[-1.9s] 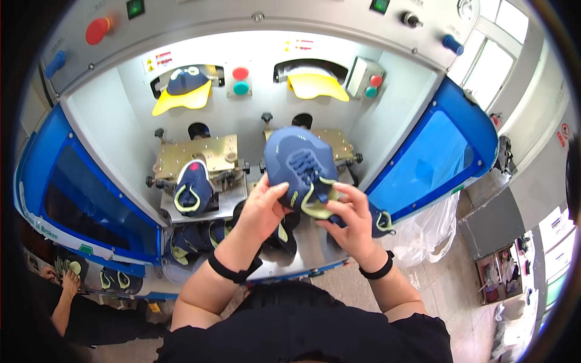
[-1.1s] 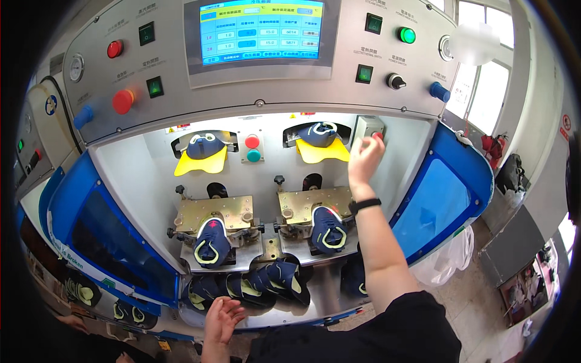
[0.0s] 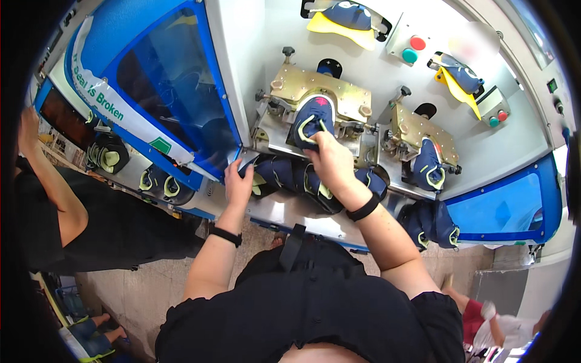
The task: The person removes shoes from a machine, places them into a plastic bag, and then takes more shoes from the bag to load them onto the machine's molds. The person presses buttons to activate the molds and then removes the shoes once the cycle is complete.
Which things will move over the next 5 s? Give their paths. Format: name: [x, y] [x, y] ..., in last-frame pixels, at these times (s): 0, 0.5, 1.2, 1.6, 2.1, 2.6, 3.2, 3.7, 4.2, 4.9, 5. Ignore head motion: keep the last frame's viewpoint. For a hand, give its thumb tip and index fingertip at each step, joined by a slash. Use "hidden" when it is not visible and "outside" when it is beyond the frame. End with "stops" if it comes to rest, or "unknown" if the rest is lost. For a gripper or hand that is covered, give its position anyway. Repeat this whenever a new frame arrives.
navy shoe upper with lime lining: [313, 121] [313, 122] [312, 122] [313, 125] [295, 135] [243, 181] [250, 184] [244, 173] stops
navy shoe upper with lime lining: [349, 15] [349, 15] [349, 15] [349, 15] [349, 15] [349, 15] [347, 18] [343, 18] [334, 78] [311, 119] [313, 119]
nested stack of navy shoe uppers: [298, 179] [313, 189] [313, 186] [320, 192] stops
left hand: [249, 166]/[242, 161] [286, 186]/[277, 170] [302, 135]/[289, 133] [301, 134]/[297, 138] [273, 146]/[272, 144] [230, 193]/[228, 193] [241, 204]/[226, 191] [238, 199]/[229, 184] [285, 144]/[296, 138] [298, 139]/[295, 141] [300, 138]/[298, 140]
right hand: [308, 153]/[315, 141] [302, 151]/[312, 140] [306, 190]/[307, 177] [313, 242]/[309, 225] [311, 237]/[304, 225] [345, 156]/[340, 149] [352, 22]/[366, 15] [390, 25]/[397, 19] [316, 121]/[325, 114] [296, 143]/[307, 122] [296, 138]/[304, 120]

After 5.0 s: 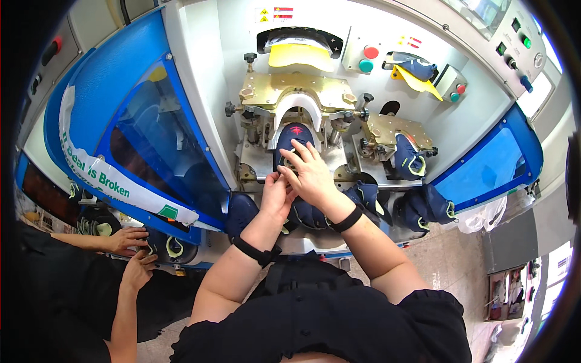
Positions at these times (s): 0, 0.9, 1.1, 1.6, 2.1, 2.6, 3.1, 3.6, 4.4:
navy shoe upper with lime lining: [367, 200] [367, 200] [367, 200] [367, 200] [366, 195] [334, 155] [303, 42] stops
left hand: [285, 168]/[282, 170] [280, 170]/[286, 172] [279, 172]/[285, 174] [273, 172]/[277, 178] [323, 202]/[334, 225] [314, 172]/[315, 154] [253, 208]/[265, 198] [278, 202]/[287, 200] [397, 168]/[389, 177]
right hand: [283, 170]/[286, 150] [282, 170]/[284, 153] [281, 173]/[285, 155] [299, 175]/[307, 162] [369, 203]/[368, 200] [368, 209]/[384, 192] [308, 51]/[315, 37] [351, 95]/[352, 87] [397, 248]/[397, 246]

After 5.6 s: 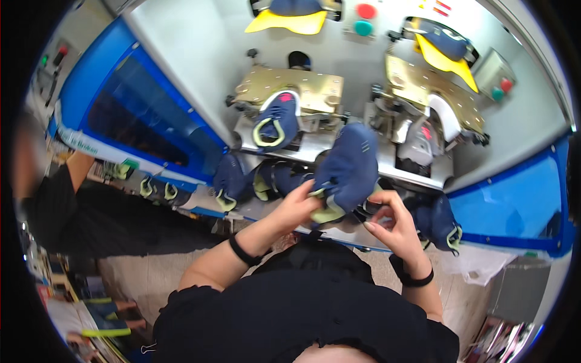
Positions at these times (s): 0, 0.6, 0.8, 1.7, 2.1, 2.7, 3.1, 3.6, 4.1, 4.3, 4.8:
navy shoe upper with lime lining: [445, 42] [445, 42] [445, 42] [452, 45] [439, 76] [417, 154] [415, 145] [416, 142] [416, 142] [415, 143] [416, 149]
navy shoe upper with lime lining: [346, 174] [230, 180] [229, 185] [236, 178] stops
nested stack of navy shoe uppers: [290, 181] [311, 187] [316, 188] [331, 192] stops
left hand: [320, 202]/[328, 183] [216, 189]/[221, 192] [218, 194]/[214, 193] [205, 207]/[212, 215] [277, 194]/[284, 205] [404, 166]/[399, 165] [404, 161]/[401, 162] [404, 160]/[400, 162] [404, 160]/[397, 166] [405, 162]/[396, 166] [377, 162]/[378, 167]
right hand: [369, 219]/[377, 199] [261, 198]/[258, 181] [268, 201]/[257, 180] [467, 49]/[474, 43] [436, 111]/[442, 106] [418, 182]/[427, 169] [413, 163]/[419, 149] [411, 158]/[416, 145] [407, 155]/[411, 145] [407, 156]/[410, 146] [411, 173]/[417, 163]

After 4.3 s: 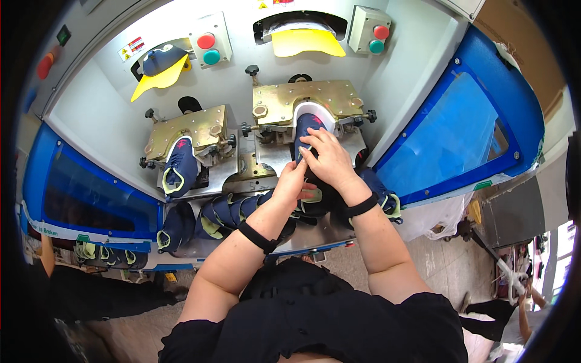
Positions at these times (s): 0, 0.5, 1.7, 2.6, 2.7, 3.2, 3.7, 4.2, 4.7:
navy shoe upper with lime lining: [181, 168] [181, 168] [181, 168] [181, 168] [181, 168] [181, 168] [179, 169] [178, 167] [128, 205]
navy shoe upper with lime lining: [306, 198] [306, 198] [275, 162] [297, 27] stops
left hand: [305, 156]/[304, 163] [277, 167]/[286, 172] [251, 157]/[273, 150] [178, 226]/[196, 219] [181, 224]/[199, 217] [170, 219]/[174, 215] [191, 198]/[179, 186] [186, 192]/[176, 186] [128, 236]/[118, 229]
right hand: [304, 150]/[305, 140] [309, 164]/[312, 153] [305, 208]/[306, 193] [356, 71]/[355, 62] [355, 72]/[354, 63] [239, 252]/[235, 254] [256, 267]/[251, 266] [249, 263]/[252, 267] [218, 235]/[219, 239]

